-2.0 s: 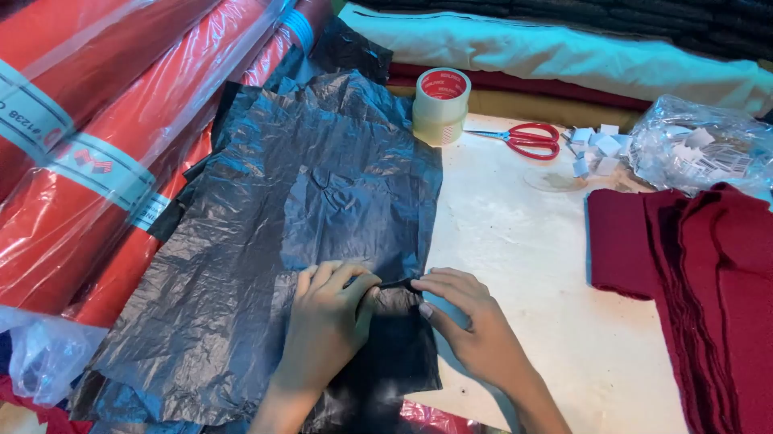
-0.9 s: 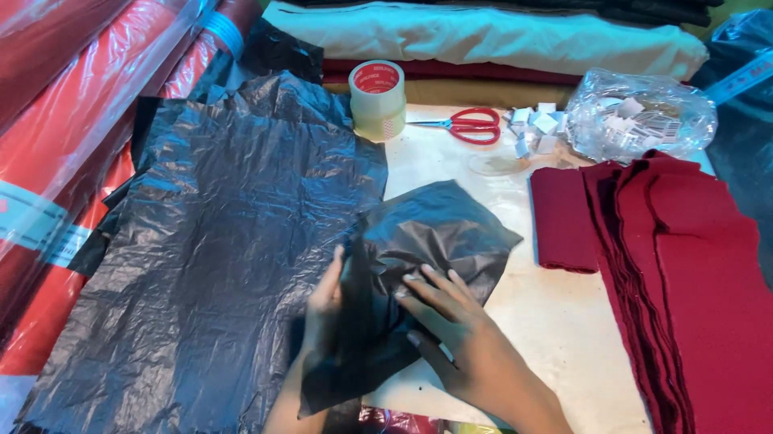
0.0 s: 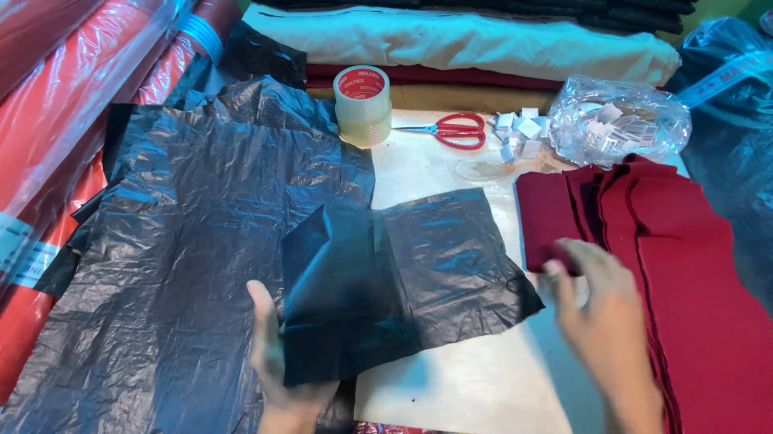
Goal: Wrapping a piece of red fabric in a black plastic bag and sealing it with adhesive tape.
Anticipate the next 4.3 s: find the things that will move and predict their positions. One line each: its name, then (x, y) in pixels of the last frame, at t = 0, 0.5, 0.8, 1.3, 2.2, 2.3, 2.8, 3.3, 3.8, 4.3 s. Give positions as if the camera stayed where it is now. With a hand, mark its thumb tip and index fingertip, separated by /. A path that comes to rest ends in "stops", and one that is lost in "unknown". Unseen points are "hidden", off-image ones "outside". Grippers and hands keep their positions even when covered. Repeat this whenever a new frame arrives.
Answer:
small black plastic bag: (396, 283) (407, 276) (403, 271) (396, 277) (463, 240) (468, 250) (462, 251) (465, 250) (463, 282) (465, 292)
folded dark red fabric: (550, 221) (545, 216) (544, 210) (443, 252) hidden hidden hidden hidden hidden hidden
left hand: (249, 288)/(324, 268) (286, 350)/(364, 312) (277, 278)/(325, 255) (285, 281)/(340, 254) (431, 220)/(445, 205) (438, 222)/(454, 202) (459, 270)/(460, 232) (444, 247)/(458, 223) (467, 306)/(438, 294) (460, 326)/(437, 295)
right hand: (553, 266)/(557, 243) (538, 213)/(570, 235) (536, 204)/(560, 198) (452, 237)/(460, 217) (522, 219)/(493, 214) (533, 221)/(506, 204) (527, 247)/(527, 212) (458, 282)/(462, 252) (477, 306)/(480, 258) (479, 319)/(477, 295)

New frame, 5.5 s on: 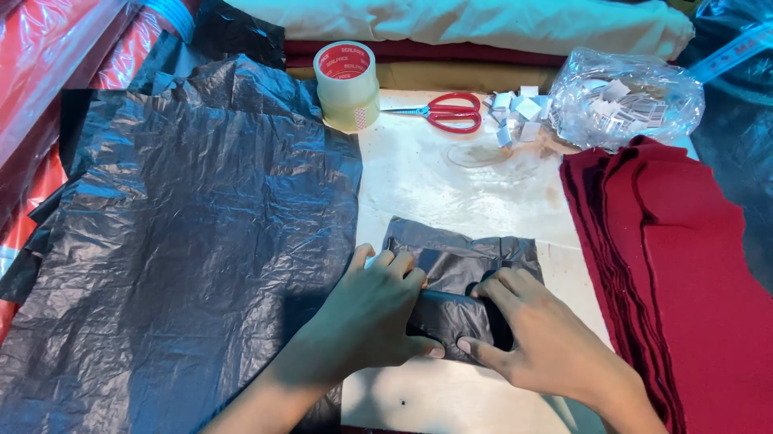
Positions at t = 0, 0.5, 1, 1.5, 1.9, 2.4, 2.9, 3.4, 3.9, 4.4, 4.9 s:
small black plastic bag: (457, 299) (455, 301) (450, 303) (451, 303) (453, 302) (452, 301) (453, 301) (456, 300) (456, 300) (463, 275) (465, 263)
left hand: (439, 355)/(411, 296) (437, 356)/(404, 296) (365, 291)/(357, 297) (372, 296)/(383, 293) (398, 291)/(407, 272) (429, 316)/(412, 297) (439, 323)/(434, 292) (433, 373)/(439, 300) (430, 368)/(433, 298) (449, 293)/(446, 265) (454, 253)/(454, 222)
right hand: (468, 349)/(471, 298) (477, 345)/(482, 301) (481, 341)/(481, 302) (478, 341)/(478, 302) (477, 341)/(476, 305) (486, 332)/(483, 297) (481, 327)/(495, 286) (481, 333)/(478, 295) (469, 367)/(467, 305) (485, 305)/(480, 267) (484, 267)/(483, 227)

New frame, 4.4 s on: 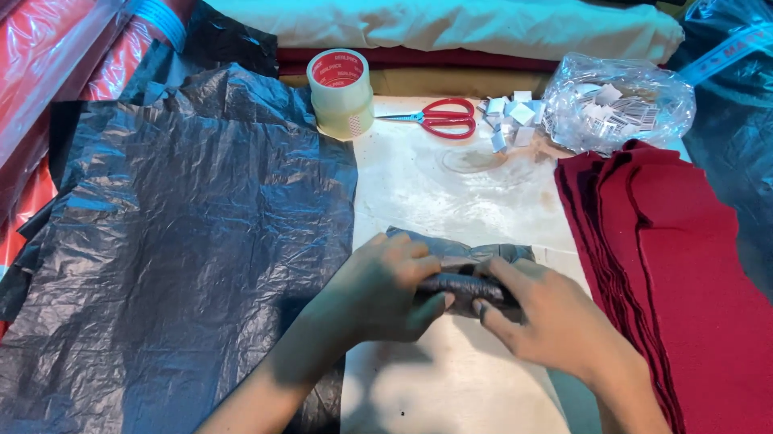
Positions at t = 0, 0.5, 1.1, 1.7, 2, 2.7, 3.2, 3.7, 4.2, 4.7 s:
small black plastic bag: (461, 282) (463, 271) (459, 263) (450, 266) (459, 262) (469, 259) (462, 276) (464, 274) (464, 282) (464, 281)
left hand: (447, 301)/(444, 272) (451, 261)/(451, 230) (460, 312)/(460, 237) (423, 311)/(408, 233) (418, 282)/(440, 255) (438, 265)/(434, 250) (448, 259)/(453, 233) (439, 314)/(456, 286) (436, 321)/(450, 312) (445, 340)/(446, 312)
right hand: (484, 312)/(478, 273) (482, 274)/(480, 233) (455, 289)/(465, 231) (465, 316)/(471, 251) (482, 305)/(476, 263) (486, 284)/(495, 254) (491, 276)/(488, 243) (492, 316)/(480, 279) (499, 339)/(483, 312) (501, 337)/(495, 319)

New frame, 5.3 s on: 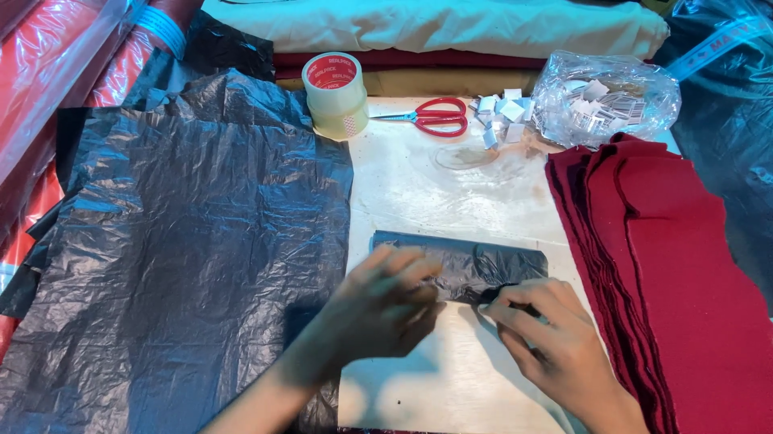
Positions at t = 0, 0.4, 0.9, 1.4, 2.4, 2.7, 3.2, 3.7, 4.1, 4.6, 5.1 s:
clear tape roll with red core: (332, 83) (332, 83) (356, 74) (468, 194) (475, 165) (491, 167) (488, 169) (477, 191) (478, 182) (480, 201) (477, 197)
left hand: (440, 306)/(430, 298) (357, 141)/(353, 114) (346, 92)/(351, 78) (462, 230)/(452, 206) (476, 208)/(469, 211) (483, 202)/(471, 216) (482, 200)/(487, 205) (473, 217)/(485, 199) (477, 217)/(477, 198) (484, 220)/(473, 201) (471, 210)/(470, 215)
right hand: (499, 322)/(492, 315) (495, 203)/(485, 195) (507, 201)/(495, 198) (487, 224)/(488, 201) (488, 221)/(503, 189) (496, 232)/(502, 221) (502, 216)/(499, 212) (503, 227)/(501, 207) (497, 222)/(503, 195) (510, 210)/(508, 199) (511, 213)/(500, 210)

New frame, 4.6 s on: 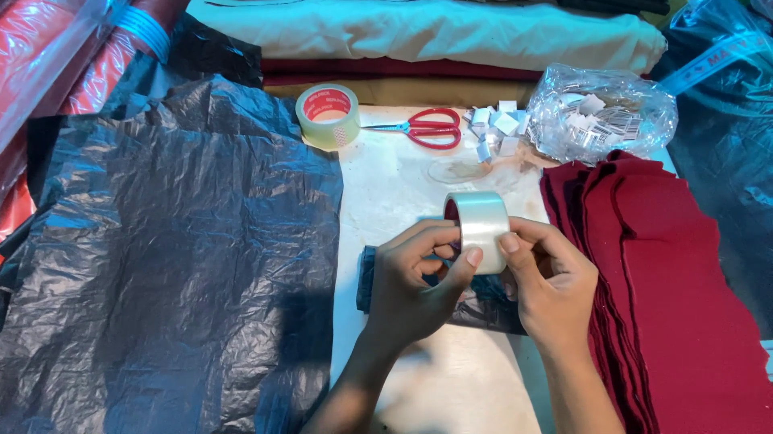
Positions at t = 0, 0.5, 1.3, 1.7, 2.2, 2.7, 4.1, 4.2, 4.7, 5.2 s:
clear tape roll with red core: (477, 233) (473, 229) (457, 204) (478, 203) (484, 214) (483, 209) (482, 208) (484, 209) (466, 213) (455, 205)
left hand: (480, 250)/(469, 227) (467, 237)/(466, 240) (472, 238)/(473, 239) (482, 236)/(481, 225) (500, 257)/(486, 254) (498, 249)/(492, 235) (498, 249)/(491, 229) (501, 249)/(493, 230) (483, 244)/(472, 226) (477, 243)/(468, 216)
right hand: (508, 233)/(505, 221) (509, 238)/(497, 233) (504, 237)/(521, 211) (512, 234)/(498, 215) (525, 243)/(506, 238) (514, 249)/(502, 228) (520, 248)/(499, 225) (520, 247)/(501, 226) (498, 238)/(509, 212) (503, 232)/(504, 220)

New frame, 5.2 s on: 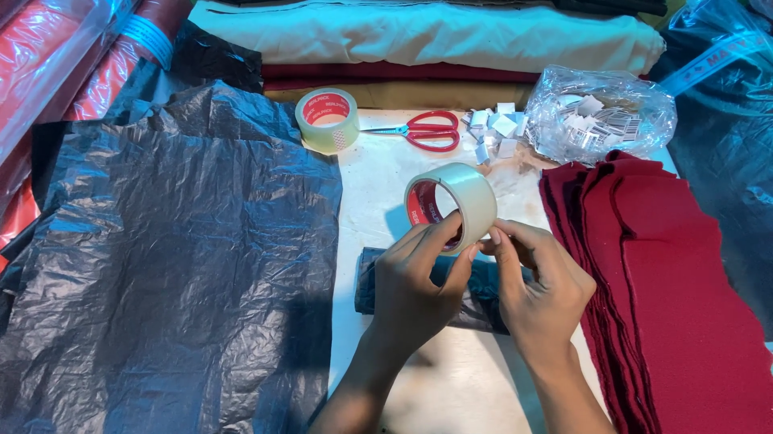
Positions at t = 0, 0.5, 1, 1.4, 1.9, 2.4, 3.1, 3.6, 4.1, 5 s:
clear tape roll with red core: (451, 209) (461, 207) (460, 202) (461, 199) (446, 202) (438, 217) (439, 248) (418, 279) (416, 290) (405, 321)
left hand: (472, 246)/(463, 219) (475, 241)/(466, 206) (474, 242)/(468, 205) (460, 244)/(461, 199) (465, 228)/(454, 180) (446, 228)/(408, 170) (453, 269)/(440, 184) (420, 267)/(393, 215) (426, 305)/(387, 228) (401, 330)/(404, 244)
right hand: (498, 234)/(500, 222) (487, 252)/(492, 251) (486, 236)/(494, 244) (481, 249)/(487, 241) (486, 212)/(492, 217) (470, 192)/(476, 185) (466, 190)/(463, 186) (440, 200)/(436, 199) (444, 208)/(437, 205) (427, 235)/(419, 232)

